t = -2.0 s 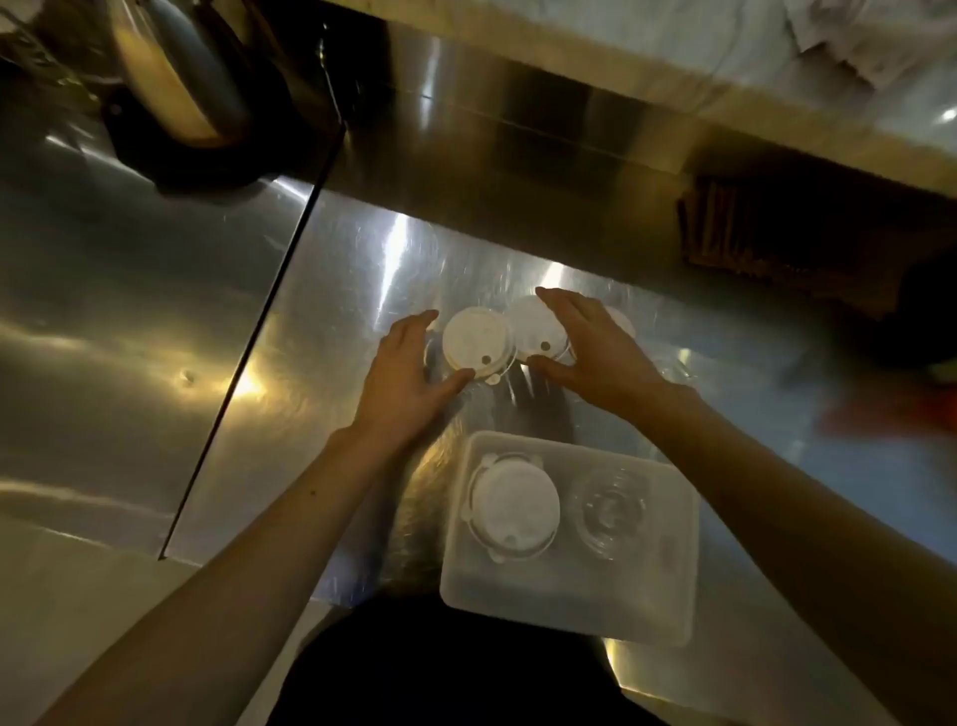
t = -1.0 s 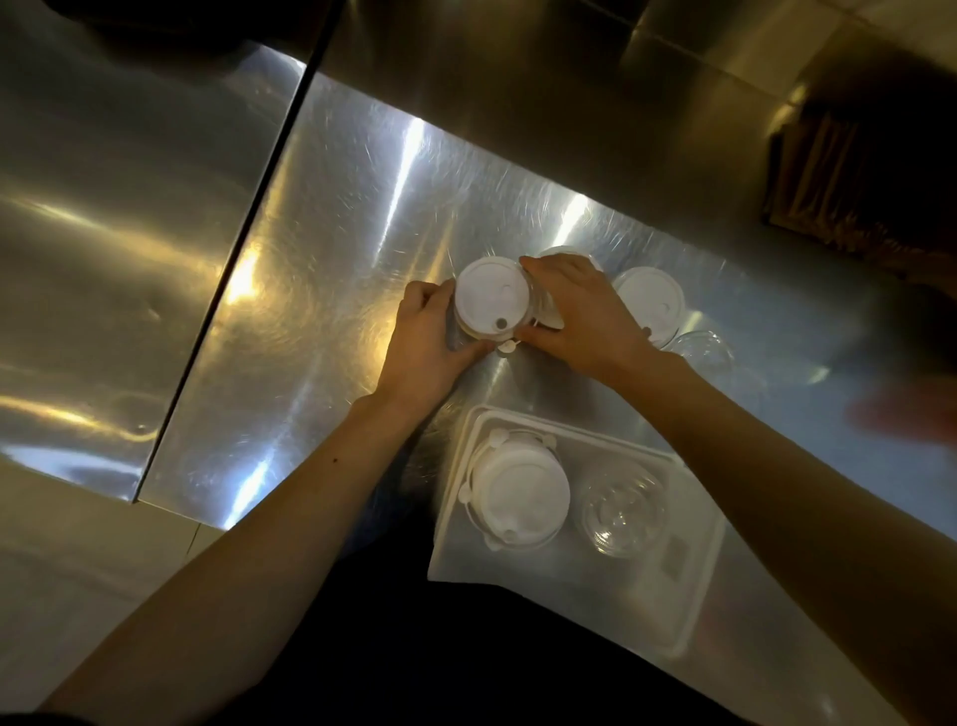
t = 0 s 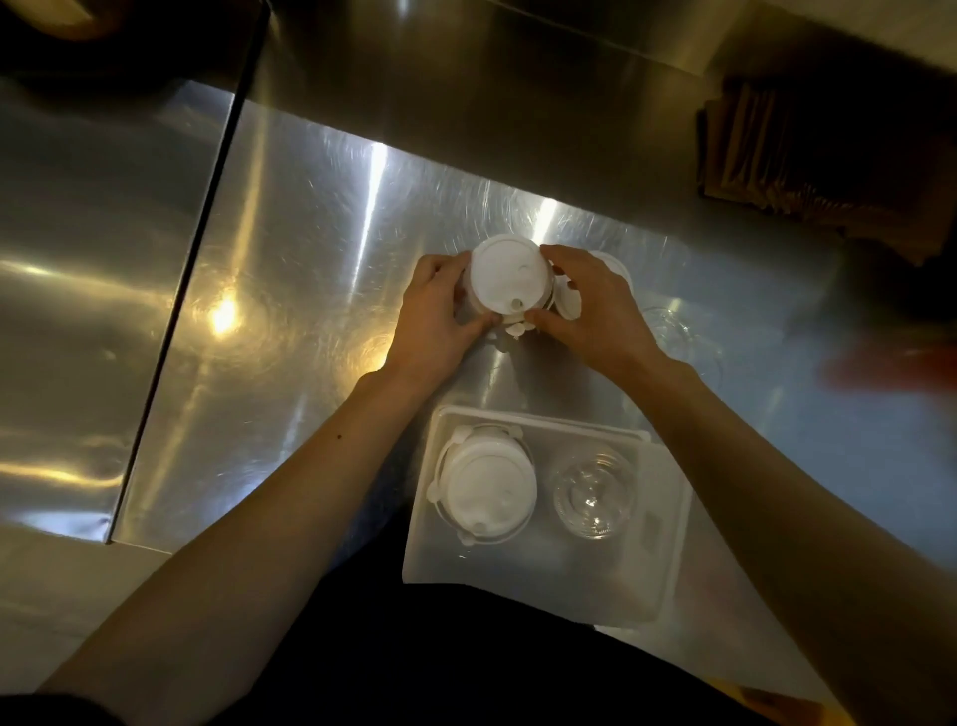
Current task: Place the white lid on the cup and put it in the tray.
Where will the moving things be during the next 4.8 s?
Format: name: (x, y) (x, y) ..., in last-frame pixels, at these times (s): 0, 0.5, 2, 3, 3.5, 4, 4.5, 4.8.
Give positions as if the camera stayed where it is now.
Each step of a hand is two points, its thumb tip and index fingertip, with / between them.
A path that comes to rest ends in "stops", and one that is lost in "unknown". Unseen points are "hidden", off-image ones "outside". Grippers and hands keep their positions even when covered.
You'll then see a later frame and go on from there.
white cup lid: (508, 275) (516, 278) (465, 297) (462, 304) (474, 310) (510, 317) stops
white cup lid: (610, 272) (610, 272) (610, 272) (610, 272) (610, 272) (610, 272) (597, 317) (601, 315)
left hand: (507, 314)/(479, 256) (521, 318)/(489, 263) (473, 327)/(437, 273) (460, 329)/(434, 275) (456, 327)/(445, 272) (539, 331)/(520, 262) (593, 357)/(569, 293) (591, 356)/(565, 307)
right hand: (520, 310)/(543, 251) (527, 302)/(539, 262) (502, 280)/(497, 266) (492, 301)/(504, 280) (513, 309)/(521, 279) (593, 330)/(613, 291) (618, 331)/(632, 277) (608, 342)/(615, 293)

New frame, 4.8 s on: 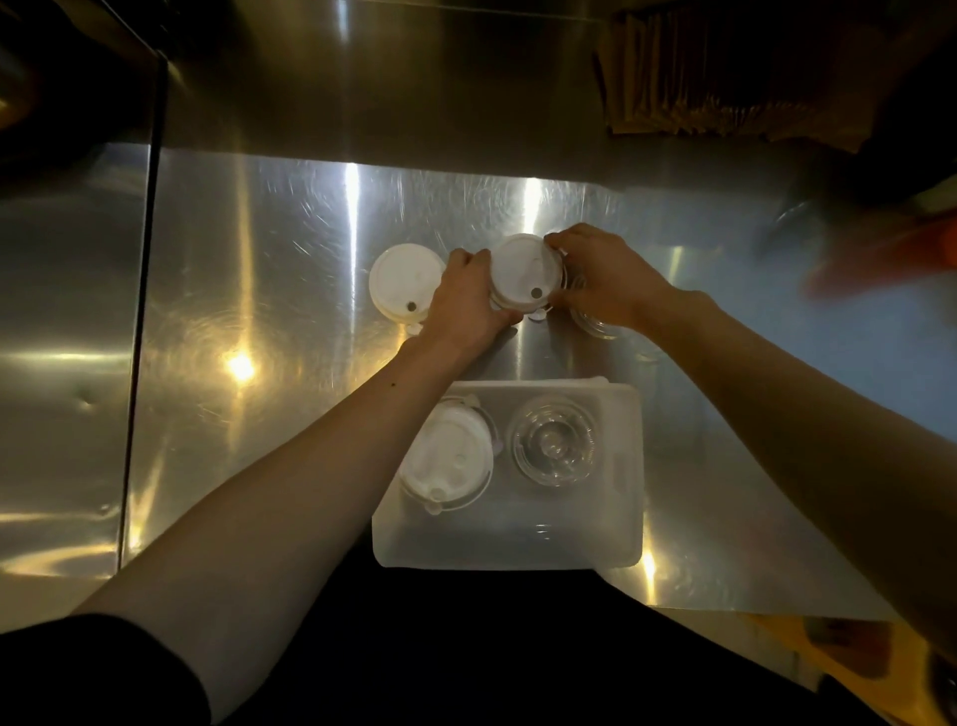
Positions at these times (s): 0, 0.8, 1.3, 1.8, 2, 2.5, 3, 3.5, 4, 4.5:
white cup lid: (525, 271) (521, 264) (473, 262) (411, 274) (404, 279) (394, 281) (394, 281) (397, 284) stops
left hand: (528, 313)/(496, 272) (513, 298)/(489, 248) (472, 292)/(440, 234) (419, 310)/(383, 253) (414, 318)/(377, 261) (406, 321)/(378, 270) (401, 321)/(377, 268) (386, 304)/(378, 263) (383, 304)/(375, 263) (381, 300)/(372, 277)
right hand: (544, 296)/(543, 248) (533, 294)/(546, 240) (489, 296)/(503, 233) (435, 302)/(443, 242) (430, 306)/(437, 248) (421, 309)/(430, 256) (415, 311)/(430, 259) (413, 318)/(436, 269) (412, 322)/(439, 272) (436, 290)/(449, 266)

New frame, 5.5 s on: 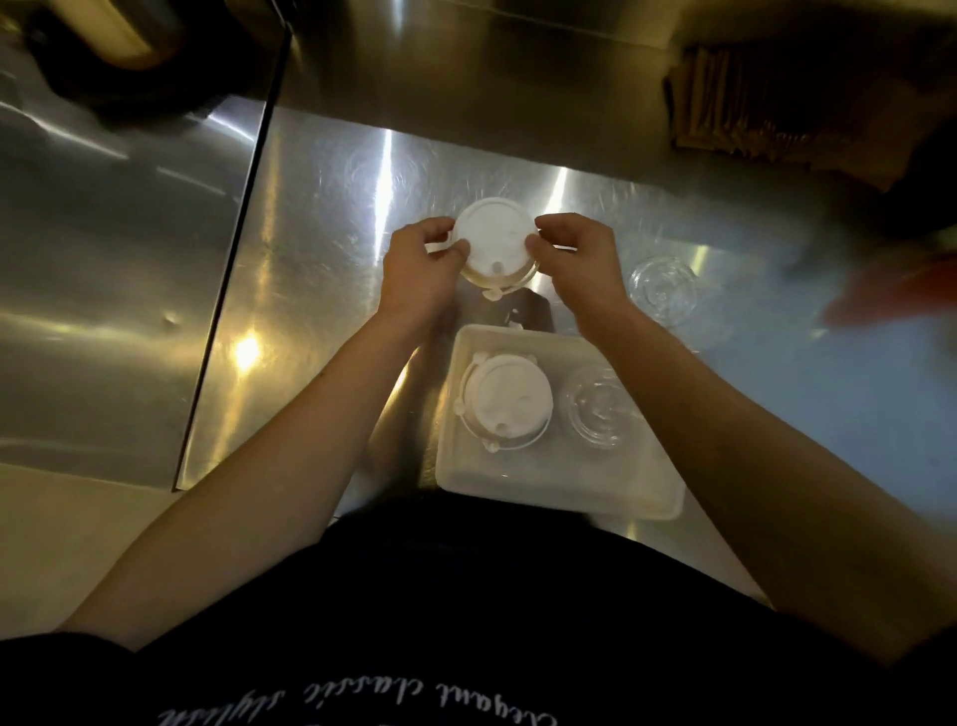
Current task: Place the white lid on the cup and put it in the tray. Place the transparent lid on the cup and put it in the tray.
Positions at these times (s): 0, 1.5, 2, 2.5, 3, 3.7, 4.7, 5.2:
white cup lid: (495, 238) (501, 360) (509, 379) (513, 388) (509, 385) (511, 388) (525, 412) (525, 412)
left hand: (464, 246)/(454, 224) (455, 372)/(455, 342) (469, 393)/(466, 358) (478, 399)/(476, 363) (476, 394)/(475, 362) (479, 399)/(476, 360) (592, 323)/(597, 284) (676, 295)/(671, 252)
right hand: (532, 238)/(539, 223) (542, 379)/(554, 361) (547, 400)/(554, 383) (546, 404)/(552, 384) (544, 402)/(550, 380) (551, 404)/(555, 382) (669, 354)/(684, 321) (731, 315)/(753, 281)

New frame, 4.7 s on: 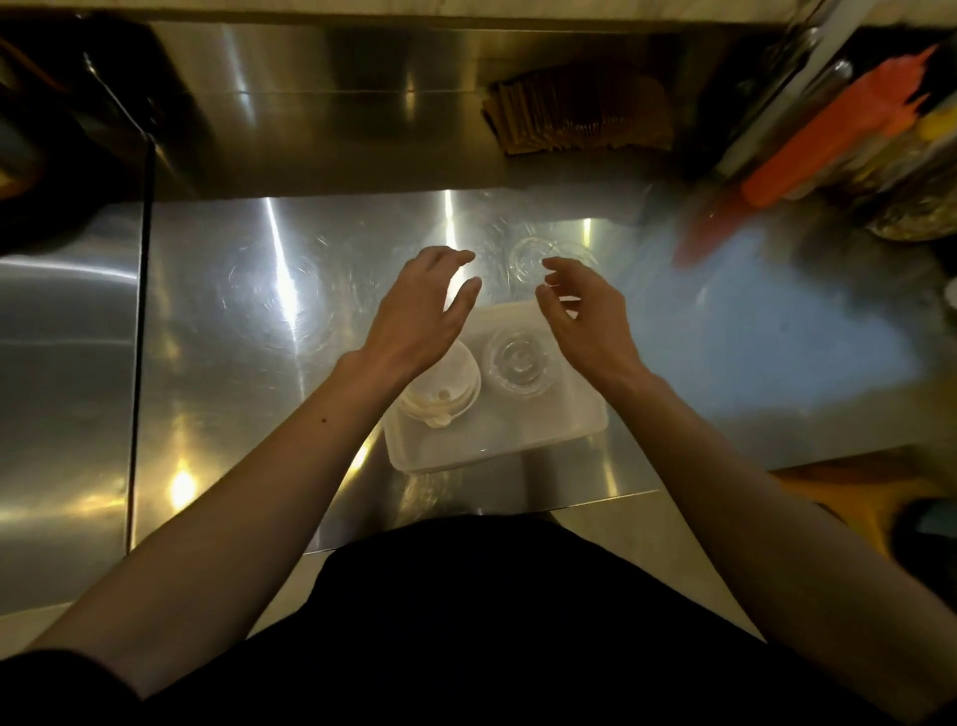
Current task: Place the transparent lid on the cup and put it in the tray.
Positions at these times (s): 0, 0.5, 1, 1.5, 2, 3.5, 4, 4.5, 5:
left hand: (475, 277)/(470, 250) (537, 247)/(524, 219) (543, 267)/(522, 226) (540, 276)/(514, 247) (548, 280)/(526, 252) (537, 270)/(529, 253) (540, 279)/(524, 255) (545, 299)/(527, 247) (545, 281)/(521, 252)
right hand: (542, 284)/(546, 259) (584, 251)/(591, 223) (585, 268)/(592, 233) (570, 266)/(575, 240) (566, 259)/(565, 237) (581, 270)/(581, 247) (568, 281)/(564, 272) (555, 295)/(565, 253) (561, 283)/(566, 268)

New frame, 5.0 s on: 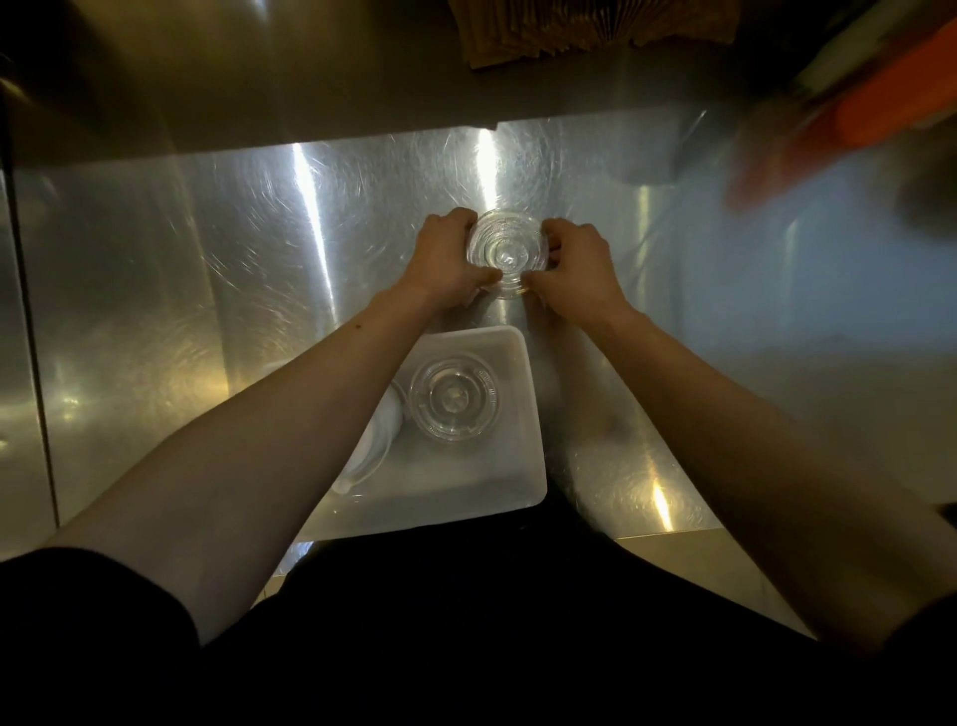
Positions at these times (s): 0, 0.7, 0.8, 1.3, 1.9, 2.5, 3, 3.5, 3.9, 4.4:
transparent plastic lid: (507, 250) (507, 244) (508, 238) (497, 240) (463, 332) (453, 402) (453, 408) stops
left hand: (502, 281)/(478, 232) (482, 243)/(473, 222) (481, 238)/(475, 218) (457, 241)/(452, 206) (416, 347)/(414, 303) (402, 432)/(406, 436) (415, 424)/(422, 426) (425, 429)/(433, 427) (426, 426)/(435, 417) (428, 426)/(437, 425)
right hand: (524, 285)/(537, 256) (543, 242)/(539, 217) (544, 237)/(541, 210) (540, 235)/(548, 205) (509, 319)/(509, 314) (507, 384)/(500, 359) (481, 421)/(490, 371) (472, 443)/(474, 399) (468, 442)/(472, 396) (472, 443)/(480, 393)

